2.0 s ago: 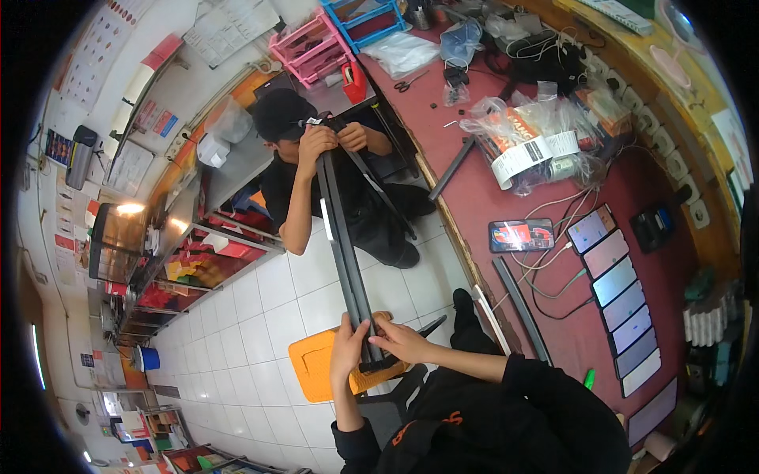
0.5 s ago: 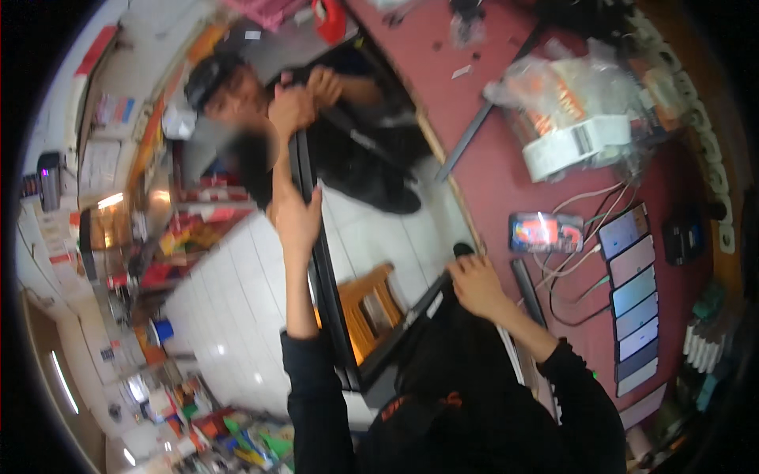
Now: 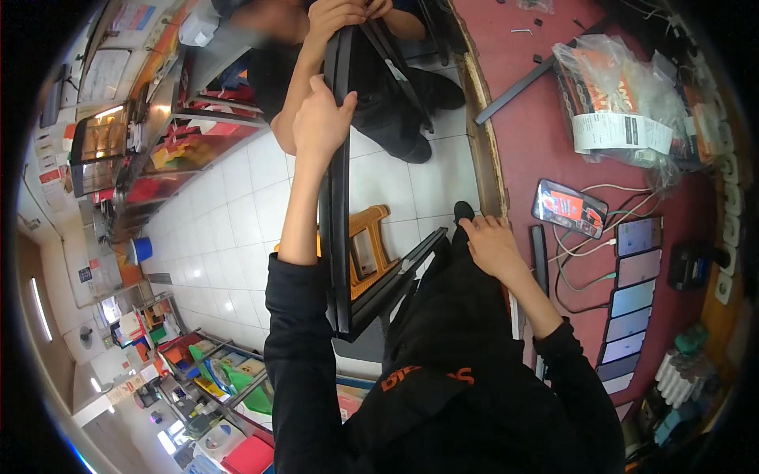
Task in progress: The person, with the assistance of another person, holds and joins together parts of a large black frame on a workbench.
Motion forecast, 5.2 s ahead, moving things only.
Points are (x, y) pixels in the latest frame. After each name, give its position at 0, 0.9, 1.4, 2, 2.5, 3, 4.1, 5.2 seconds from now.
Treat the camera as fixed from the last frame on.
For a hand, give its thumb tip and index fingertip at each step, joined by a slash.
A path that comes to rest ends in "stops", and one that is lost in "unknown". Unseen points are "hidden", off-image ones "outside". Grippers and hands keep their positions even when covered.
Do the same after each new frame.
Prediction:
large black metal frame: (337, 184) (348, 178) (340, 154) (347, 152) (356, 162) (360, 173) (353, 116) (368, 97)
left hand: (353, 92)/(318, 77) (373, 88)/(340, 73) (372, 81)/(347, 54) (376, 82)/(349, 58) (382, 85)/(355, 68) (388, 90)/(361, 69) (365, 118)/(346, 83) (376, 115)/(352, 82)

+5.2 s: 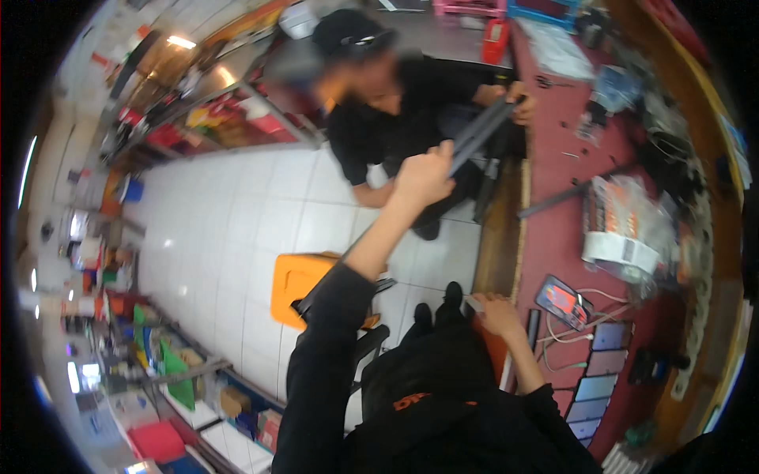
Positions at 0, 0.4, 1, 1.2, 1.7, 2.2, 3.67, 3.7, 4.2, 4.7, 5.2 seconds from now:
large black metal frame: (451, 164) (372, 225) (382, 206) (431, 171) (436, 173) (432, 175) (390, 214) (396, 207) (393, 211) (378, 213) (429, 182)
left hand: (450, 181)/(444, 146) (439, 179)/(430, 149) (438, 173)/(431, 149) (434, 179)/(428, 148) (438, 182)/(435, 145) (436, 183)/(432, 149) (455, 182)/(451, 151) (457, 180)/(454, 147) (457, 183)/(452, 154) (444, 189)/(439, 157) (435, 190)/(430, 159)

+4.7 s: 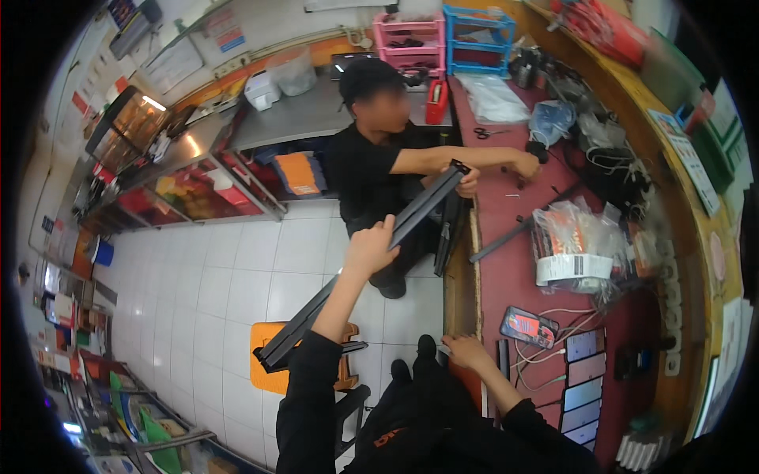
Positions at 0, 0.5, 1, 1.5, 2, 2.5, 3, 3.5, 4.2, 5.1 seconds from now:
large black metal frame: (342, 277) (384, 244) (381, 240) (382, 241) (376, 242) (376, 229) (370, 291) (399, 265) (433, 256) (451, 276)
left hand: (398, 249)/(391, 221) (390, 251)/(383, 223) (385, 251)/(379, 221) (385, 251)/(379, 221) (381, 248)/(373, 219) (383, 237)/(370, 212) (394, 238)/(376, 203) (400, 228)/(377, 209) (451, 393)/(458, 356) (464, 419)/(484, 380)
right hand: (450, 353)/(445, 340) (447, 354)/(442, 342) (447, 353)/(441, 342) (446, 355)/(439, 342) (444, 355)/(437, 342) (444, 355)/(439, 342) (451, 352)/(444, 338) (393, 292)/(412, 261) (429, 280)/(441, 250) (460, 311)/(467, 285)

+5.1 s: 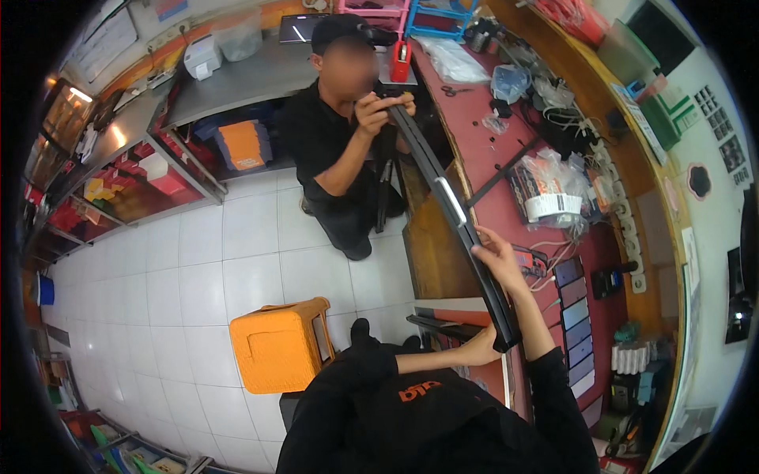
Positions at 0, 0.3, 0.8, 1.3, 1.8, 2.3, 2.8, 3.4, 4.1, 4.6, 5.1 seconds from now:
large black metal frame: (460, 219) (456, 224) (447, 233) (435, 231) (441, 230) (439, 224) (449, 226) (456, 220) (460, 222) (457, 219) (450, 222)
left hand: (501, 351)/(508, 310) (503, 351)/(511, 317) (499, 356)/(508, 324) (494, 355)/(507, 330) (485, 346)/(497, 317) (486, 345)/(500, 322) (500, 349)/(503, 314) (498, 352)/(514, 327) (500, 351)/(516, 331) (499, 351)/(510, 326) (491, 353)/(504, 328)
right hand: (478, 250)/(478, 225) (528, 317)/(529, 299) (508, 383)/(519, 364) (506, 387)/(515, 372) (491, 377)/(505, 364) (504, 369)/(521, 354) (487, 306)/(505, 276) (481, 300)/(498, 278) (484, 301)/(500, 278) (479, 300)/(498, 278) (475, 302)/(493, 280)

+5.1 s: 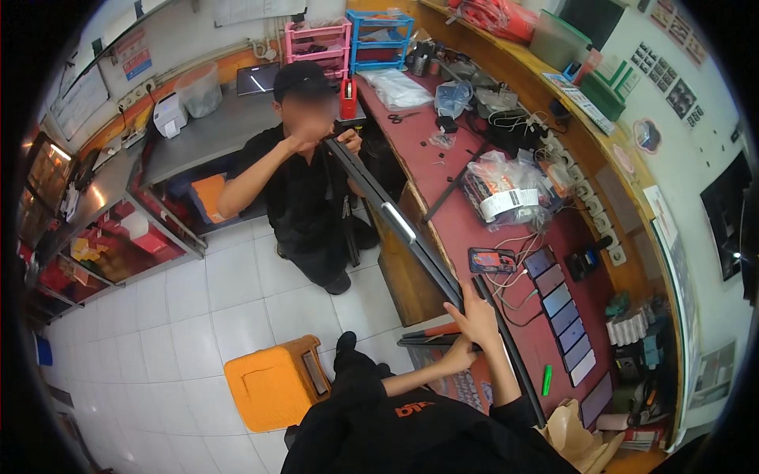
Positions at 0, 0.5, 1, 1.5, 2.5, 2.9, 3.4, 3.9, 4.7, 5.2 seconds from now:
large black metal frame: (413, 237) (416, 238) (419, 235) (423, 235) (412, 228) (413, 234) (415, 234) (401, 217) (402, 203) (401, 200)
left hand: (477, 354)/(485, 329) (477, 352)/(489, 329) (481, 352)/(492, 325) (489, 354)/(494, 324) (462, 367)/(486, 338) (456, 371)/(484, 348) (456, 363)/(482, 339) (465, 291)/(469, 279) (470, 274)/(465, 267) (472, 269)/(462, 269)
right hand: (447, 305)/(462, 283) (450, 308)/(465, 283) (452, 305)/(466, 283) (456, 305)/(470, 283) (457, 315)/(471, 290) (461, 322)/(472, 299) (463, 322)/(475, 298) (461, 316)/(473, 290) (468, 307)/(478, 283) (475, 310)/(480, 286)

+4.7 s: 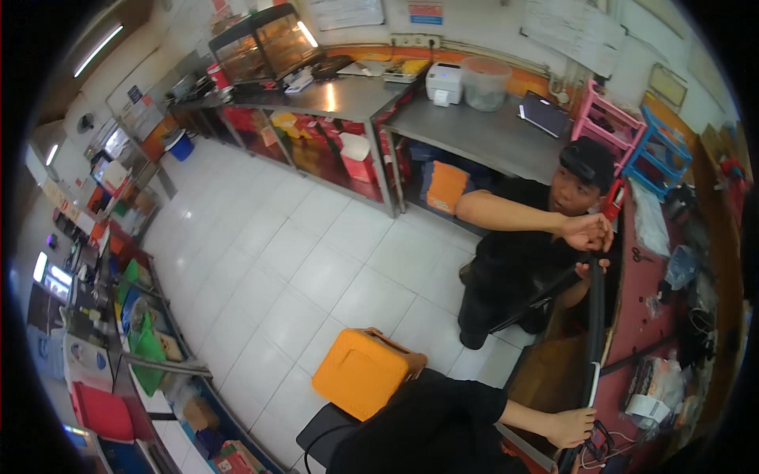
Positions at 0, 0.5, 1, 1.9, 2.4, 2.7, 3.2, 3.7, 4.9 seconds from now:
large black metal frame: (595, 350) (598, 349) (582, 369) (580, 375) (580, 375) (579, 373) (581, 373) (581, 375) (568, 373)
left hand: (579, 444)/(582, 435) (586, 445)/(581, 439) (568, 447)/(571, 439) (567, 449)/(571, 440) (567, 450)/(569, 441) (568, 447)/(572, 439) (567, 449)/(571, 440) stops
right hand: (554, 467)/(577, 455) (555, 471)/(576, 458) (543, 472)/(568, 461) (540, 472)/(565, 461) stops

